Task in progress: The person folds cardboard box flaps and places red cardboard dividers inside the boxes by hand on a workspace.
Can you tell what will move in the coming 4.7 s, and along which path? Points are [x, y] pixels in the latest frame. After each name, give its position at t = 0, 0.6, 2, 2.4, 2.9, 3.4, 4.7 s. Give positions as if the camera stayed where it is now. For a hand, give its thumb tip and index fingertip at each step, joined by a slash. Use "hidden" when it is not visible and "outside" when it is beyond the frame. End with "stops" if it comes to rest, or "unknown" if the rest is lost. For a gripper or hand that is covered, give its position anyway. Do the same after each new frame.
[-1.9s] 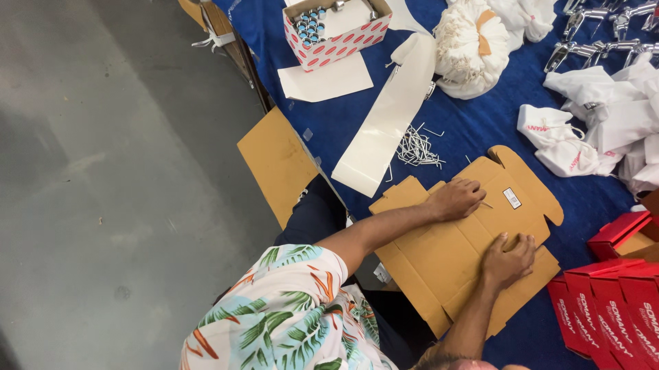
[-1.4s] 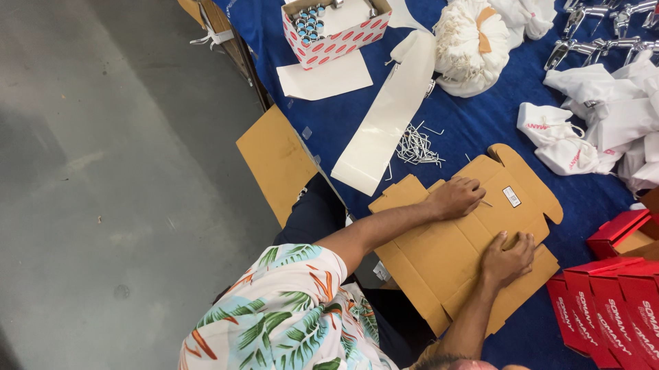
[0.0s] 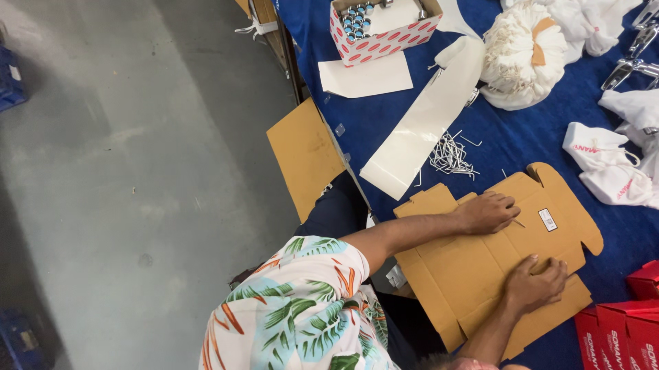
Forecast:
brown and red cardboard box with barcode label: [494, 267] [494, 269] [495, 266] [493, 264] [493, 263] [495, 261] [492, 253]

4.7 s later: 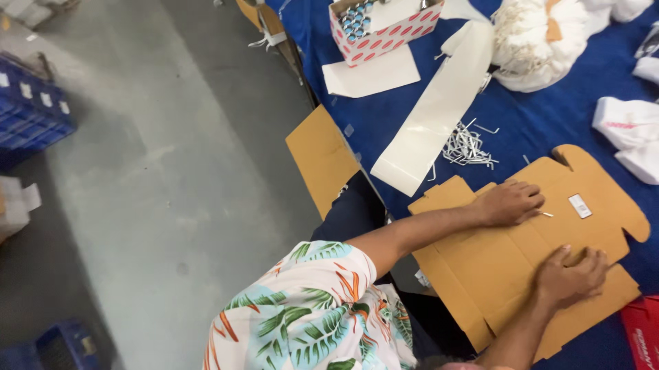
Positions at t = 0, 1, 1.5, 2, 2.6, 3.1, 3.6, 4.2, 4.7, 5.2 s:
brown and red cardboard box with barcode label: [523, 255] [519, 249] [526, 258] [532, 265] [523, 278] [523, 279] [529, 275] [527, 273] [528, 283] [527, 261]
small metal hex key: [546, 214] [564, 226] [574, 235] [579, 240] [563, 252] [566, 251] [570, 250] [568, 247] [576, 255] [574, 239]
piece of clear tape: hidden hidden hidden hidden hidden hidden hidden outside outside [573, 345]
left hand: [538, 215]/[534, 206] [556, 220]/[552, 215] [562, 225]/[560, 222] [573, 236]/[569, 231] [556, 248]/[554, 244] [560, 250]/[551, 247] [561, 243]/[557, 239] [560, 241]/[556, 236] [568, 249]/[564, 245] [566, 233]/[564, 229]
right hand: [564, 256]/[584, 254] [547, 290]/[571, 292] [557, 301]/[581, 302] outside outside outside outside outside outside [591, 347]/[582, 342]

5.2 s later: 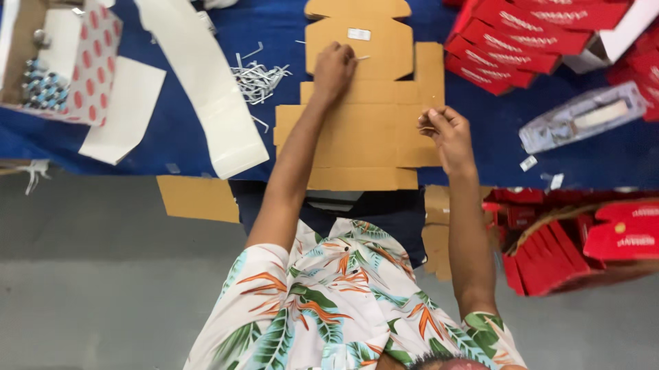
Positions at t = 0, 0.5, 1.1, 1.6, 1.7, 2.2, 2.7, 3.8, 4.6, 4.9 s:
brown and red cardboard box with barcode label: [360, 105] [359, 102] [359, 102] [358, 104] [357, 98] [353, 105] [361, 113] [360, 105] [348, 142] [344, 131]
small metal hex key: [361, 58] [353, 63] [353, 63] [353, 63] [352, 59] [353, 65] [343, 61] stops
piece of clear tape: [425, 125] [377, 90] [358, 54] [353, 65] [356, 61] [353, 64] [357, 70] hidden hidden hidden
left hand: [354, 59]/[350, 59] [375, 67]/[372, 87] [360, 48]/[355, 45] [354, 56]/[330, 20] [355, 55]/[329, 19] [355, 58]/[326, 20] [333, 49]/[330, 23] [322, 97]/[317, 82] [323, 177]/[310, 119] [316, 179]/[301, 119]
right hand: [434, 112]/[428, 116] [383, 94]/[378, 100] [361, 58]/[377, 49] [362, 85]/[383, 64] [357, 81]/[382, 60] [352, 76]/[373, 59] [356, 113]/[370, 79] [380, 166]/[371, 159] [346, 163]/[350, 157] [384, 161]/[382, 150]

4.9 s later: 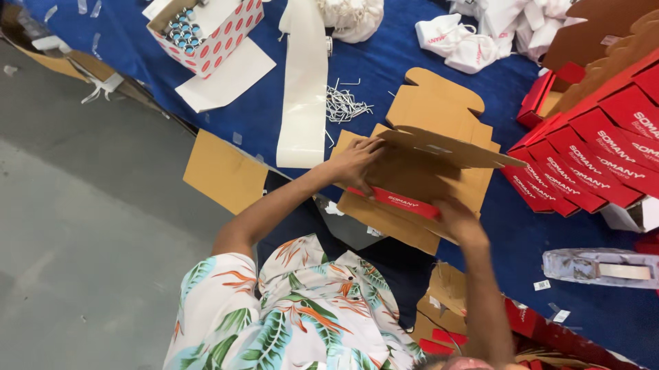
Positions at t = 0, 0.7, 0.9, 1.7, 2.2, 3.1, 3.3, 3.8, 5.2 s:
brown and red cardboard box with barcode label: [414, 173] [422, 162] [420, 152] [417, 153] [417, 131] [416, 139] [416, 132] [410, 135] [422, 134]
left hand: [368, 200]/[383, 145] [382, 190]/[390, 134] [382, 188]/[391, 130] [377, 188]/[384, 129] [381, 181]/[386, 117] [393, 187]/[385, 126] [404, 176]/[389, 119] [378, 133]/[377, 131] [379, 113]/[378, 118]
right hand: [429, 215]/[430, 206] [481, 157]/[468, 152] [467, 164]/[451, 163] [492, 136]/[505, 127] [418, 155]/[440, 130] [438, 162]/[447, 148] [432, 158]/[443, 144] [427, 159]/[447, 139] [381, 153]/[390, 134]

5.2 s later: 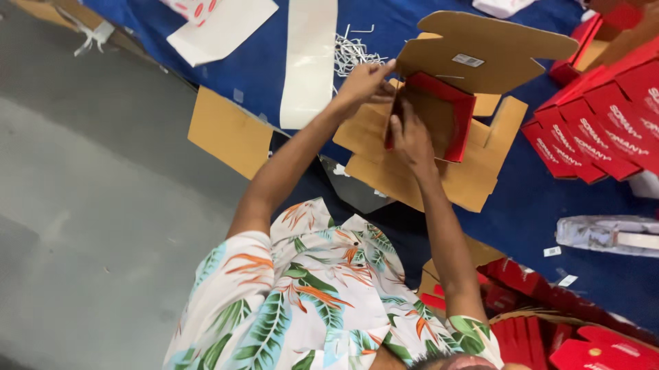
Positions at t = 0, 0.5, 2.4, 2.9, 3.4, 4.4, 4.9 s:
flat brown cardboard box blank: [422, 170] [422, 170] [422, 170] [422, 170] [422, 170] [442, 120] [457, 119]
left hand: [395, 72]/[392, 78] [400, 107]/[394, 96] unknown
right hand: [395, 119]/[406, 96] [446, 125]/[455, 113] unknown

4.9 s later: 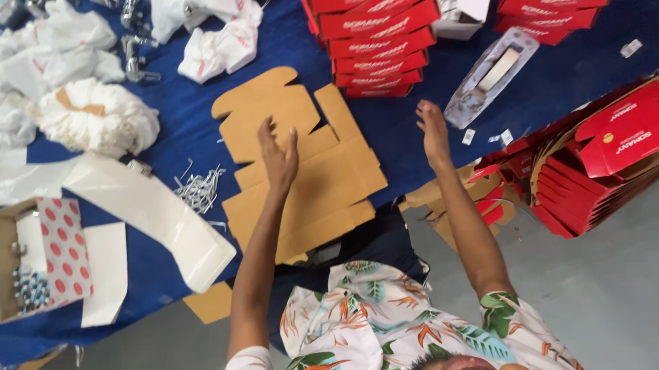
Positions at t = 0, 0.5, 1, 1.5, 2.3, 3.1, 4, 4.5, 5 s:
flat brown cardboard box blank: [299, 170] [299, 170] [299, 170] [299, 170] [299, 170] [299, 170] [311, 157] [300, 162] [290, 165]
stack of red Somany boxes: [376, 43] outside outside [405, 13] [412, 21] [437, 33] stops
left hand: [292, 132]/[271, 121] [297, 41]/[305, 35] [306, 45]/[319, 44] [346, 43]/[355, 38] [363, 30]/[368, 24] [368, 42]/[353, 41] [302, 139]/[276, 126] [259, 179]/[248, 184] [257, 190]/[251, 193]
right hand: [427, 108]/[421, 101] [410, 56]/[398, 48] [417, 65]/[406, 57] [453, 70]/[445, 61] [466, 65]/[460, 57] [416, 97]/[428, 90] [394, 109]/[397, 105] [348, 122]/[364, 112] [351, 109]/[364, 96]

